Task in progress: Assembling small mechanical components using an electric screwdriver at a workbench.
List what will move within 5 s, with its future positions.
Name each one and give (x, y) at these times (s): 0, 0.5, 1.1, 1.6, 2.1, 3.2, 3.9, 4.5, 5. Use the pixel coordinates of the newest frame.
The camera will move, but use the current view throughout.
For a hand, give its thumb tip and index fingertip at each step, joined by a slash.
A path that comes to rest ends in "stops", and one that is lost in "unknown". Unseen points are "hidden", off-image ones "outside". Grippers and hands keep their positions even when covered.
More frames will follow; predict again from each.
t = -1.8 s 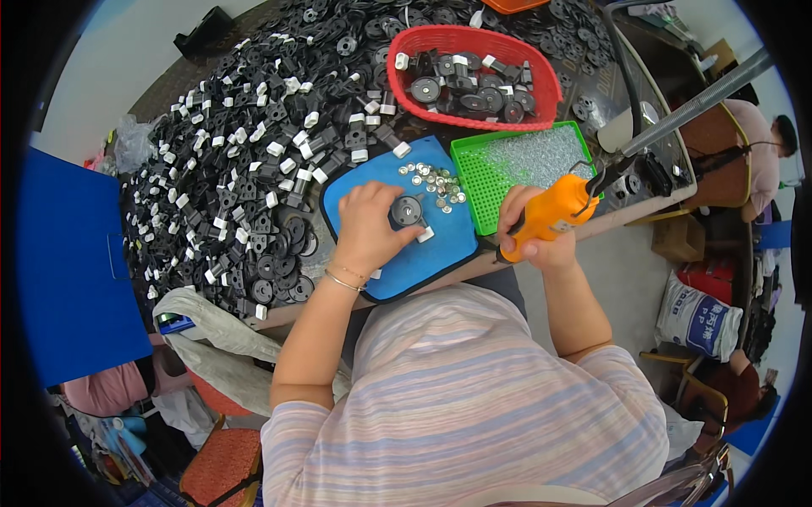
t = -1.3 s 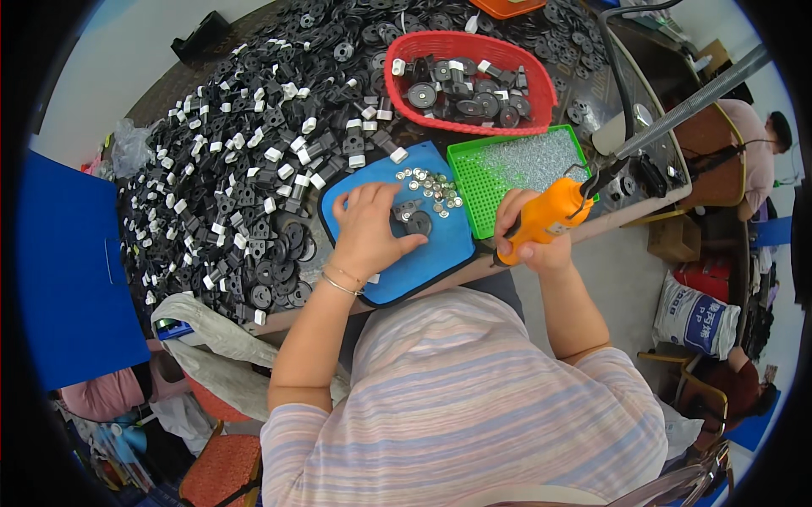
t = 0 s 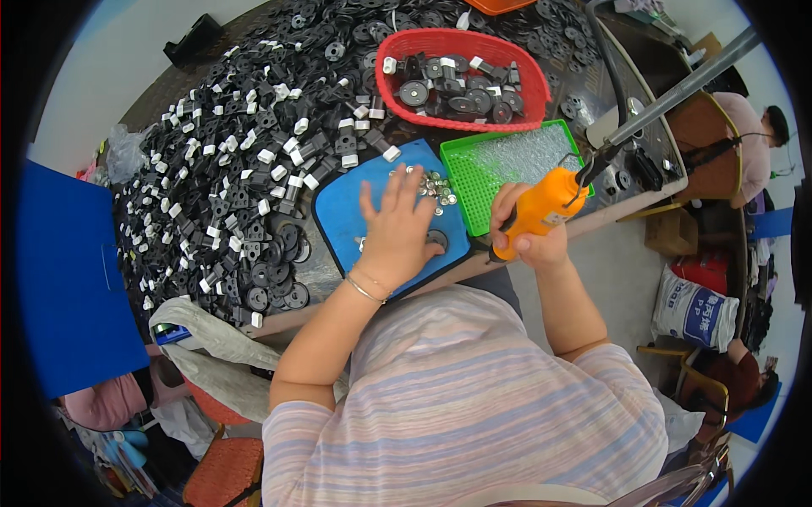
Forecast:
black plastic disc: (436, 241) (436, 241) (381, 206) (400, 213) (398, 213) (403, 212) (397, 212) (391, 209) (400, 214)
black bracket with white tip: (362, 243) (362, 243) (362, 243) (409, 231) (409, 231) (412, 232) (410, 231) (409, 227) (411, 233)
left hand: (434, 252)/(432, 215) (435, 262)/(425, 238) (375, 223)/(378, 187) (394, 233)/(399, 200) (405, 231)/(397, 198) (410, 228)/(398, 199) (407, 226)/(392, 199) (397, 223)/(382, 195) (408, 230)/(395, 202)

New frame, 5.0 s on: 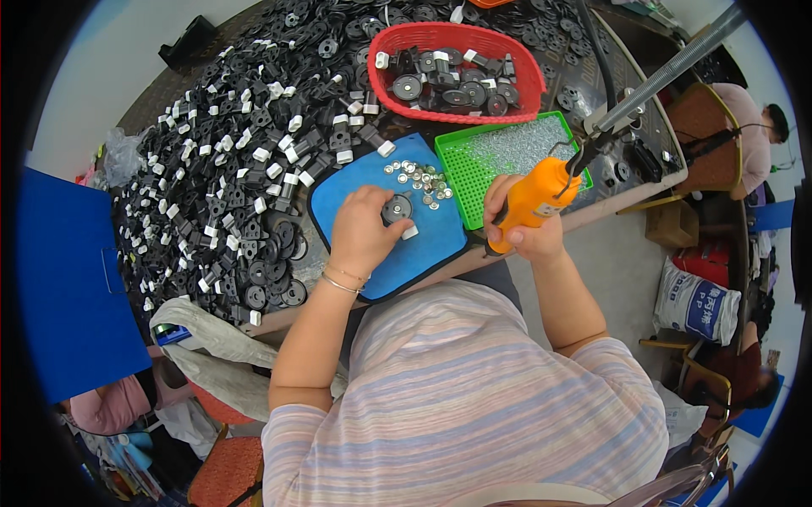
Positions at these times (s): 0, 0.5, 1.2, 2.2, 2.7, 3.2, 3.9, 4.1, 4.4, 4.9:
orange electric screwdriver: (538, 199) (538, 200) (611, 144) (512, 107) (523, 95) (463, 142) (465, 135) (462, 138) (456, 142) (415, 153)
right hand: (509, 239)/(495, 206) (507, 240)/(494, 207) (579, 134)/(578, 113) (466, 110)/(484, 88) (479, 94)/(490, 82) (406, 169)/(413, 139) (412, 156)/(419, 130) (408, 160)/(416, 133) (403, 166)/(410, 137) (370, 193)/(375, 152)

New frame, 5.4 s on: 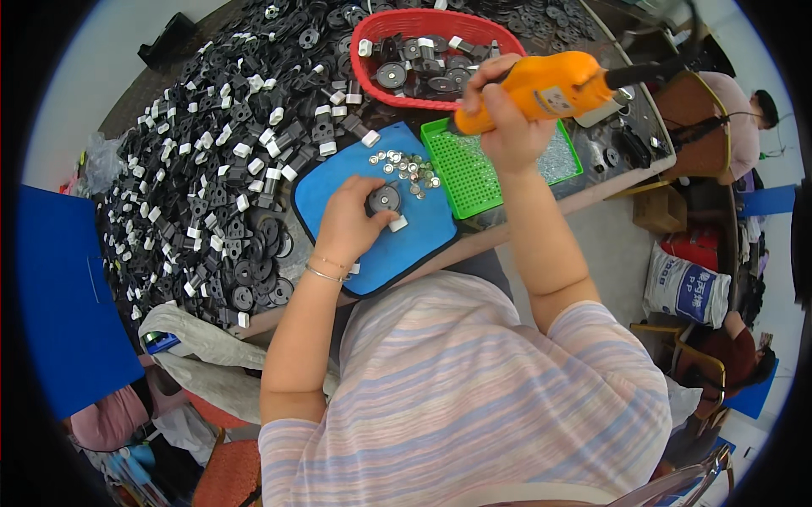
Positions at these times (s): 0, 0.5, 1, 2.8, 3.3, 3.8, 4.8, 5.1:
orange electric screwdriver: (535, 91) (504, 83) (503, 82) (493, 80) (492, 75) (471, 138) (530, 92) (508, 85)
right hand: (478, 94)/(483, 73) (463, 84)/(473, 69) (464, 82)/(472, 70) (455, 78)/(464, 67) (450, 78)/(460, 64) (411, 167)/(413, 138) (474, 98)/(479, 77) (466, 83)/(480, 68)

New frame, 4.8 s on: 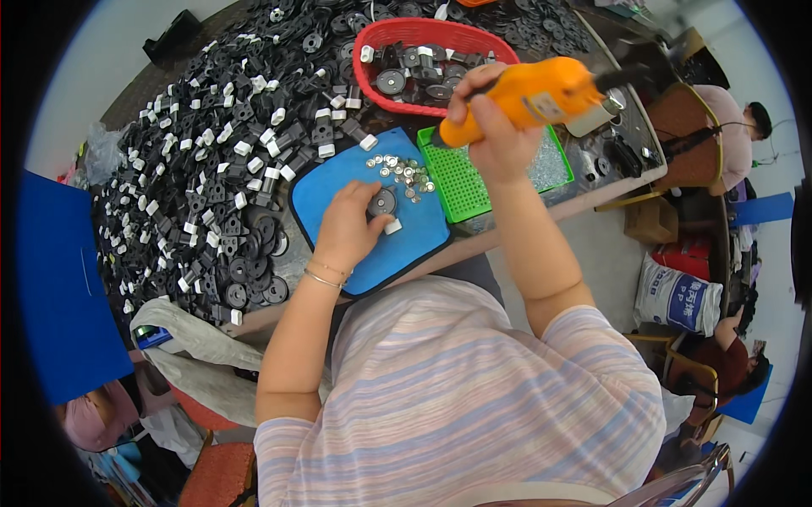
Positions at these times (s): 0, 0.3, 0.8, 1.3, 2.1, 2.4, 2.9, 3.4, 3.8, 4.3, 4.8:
orange electric screwdriver: (523, 99) (502, 93) (491, 93) (490, 84) (446, 158) (471, 151) (478, 154) (488, 160) (491, 156) (511, 157) (536, 168)
black bracket with white tip: (349, 266) (349, 266) (349, 266) (349, 266) (363, 225) (360, 237) stops
black plastic disc: hidden hidden hidden hidden hidden hidden (323, 242) (330, 238) (342, 222) (334, 261) hidden
left hand: (387, 221)/(379, 189) (387, 221)/(378, 191) (386, 222)/(378, 191) (375, 231)/(343, 174) (383, 236)/(357, 216) (294, 232)/(274, 220) (327, 255)/(320, 240) (337, 255)/(324, 222) (350, 242)/(331, 210) (340, 278)/(332, 244) (320, 74)/(283, 19)
right hand: (470, 103)/(475, 84) (463, 91)/(476, 77) (449, 93)/(462, 78) (451, 86)/(463, 72) (423, 173)/(414, 141) (465, 152)/(454, 122) (465, 161)/(456, 131) (473, 170)/(458, 139) (470, 168)/(458, 137) (480, 170)/(476, 142) (502, 180)/(502, 152)

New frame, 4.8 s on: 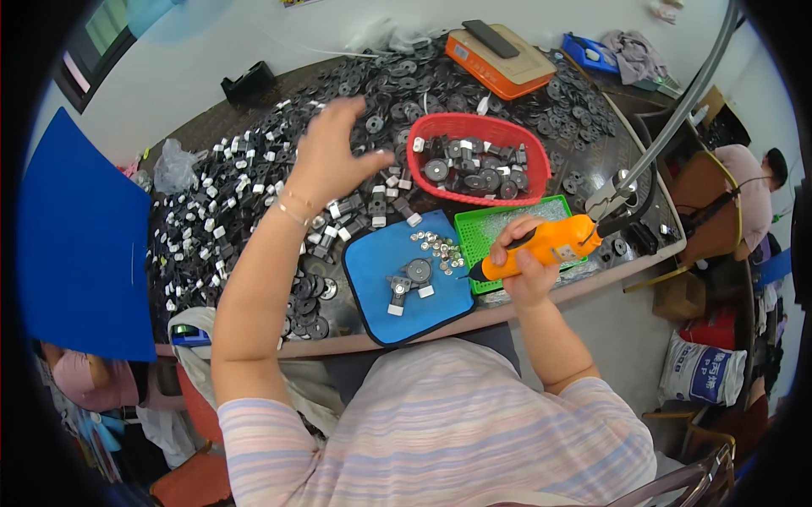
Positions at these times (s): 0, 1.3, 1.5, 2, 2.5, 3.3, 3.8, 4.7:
orange electric screwdriver: (542, 246) (485, 254) (492, 254) (492, 250) (489, 247) (449, 240) (428, 233) (521, 196)
black bracket with white tip: (398, 294) (398, 294) (398, 294) (398, 294) (399, 305) (399, 307) (401, 307) (416, 317)
black plastic disc: hidden (373, 292) (384, 287) (382, 281) (402, 288) (403, 290) (405, 290) (409, 302)
left hand: (382, 159)/(356, 107) (363, 283)/(371, 279) (373, 291)/(371, 267) (383, 300)/(380, 272) (397, 303)/(401, 274) (408, 306)/(405, 279) (409, 307)/(404, 280) (417, 317)/(403, 290)
right hand: (514, 255)/(516, 234) (473, 262)/(467, 237) (475, 266)/(471, 240) (475, 264)/(468, 239) (471, 263)/(466, 236) (408, 261)/(413, 239) (390, 274)/(393, 250) (485, 198)/(493, 185)

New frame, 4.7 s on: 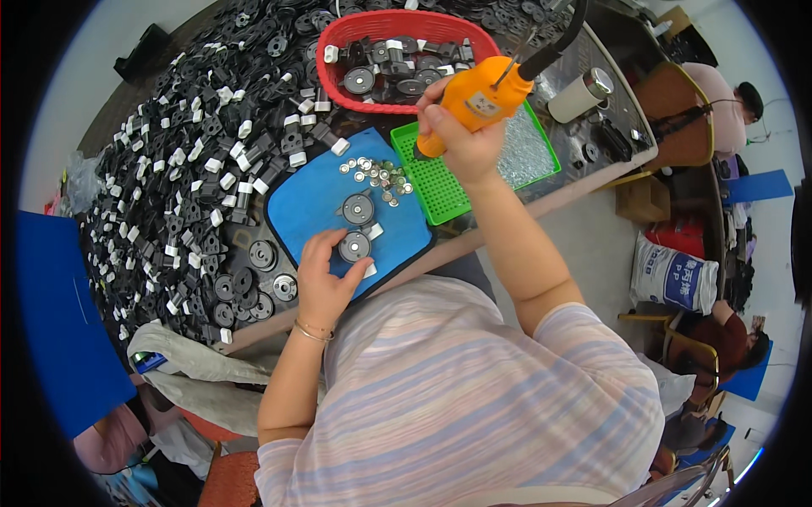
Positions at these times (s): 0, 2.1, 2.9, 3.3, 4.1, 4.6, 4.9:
orange electric screwdriver: (477, 100) (390, 195) (406, 194) (401, 192) (491, 162) (505, 105) (502, 104)
left hand: (366, 263)/(343, 235) (376, 258)/(349, 229) (353, 248)/(349, 240) (371, 254)/(345, 228) stops
right hand: (428, 107)/(436, 89) (332, 238)/(332, 205) (353, 234)/(349, 199) (344, 235)/(342, 201) (419, 193)/(411, 145) (469, 100)/(478, 84) (463, 100)/(474, 83)

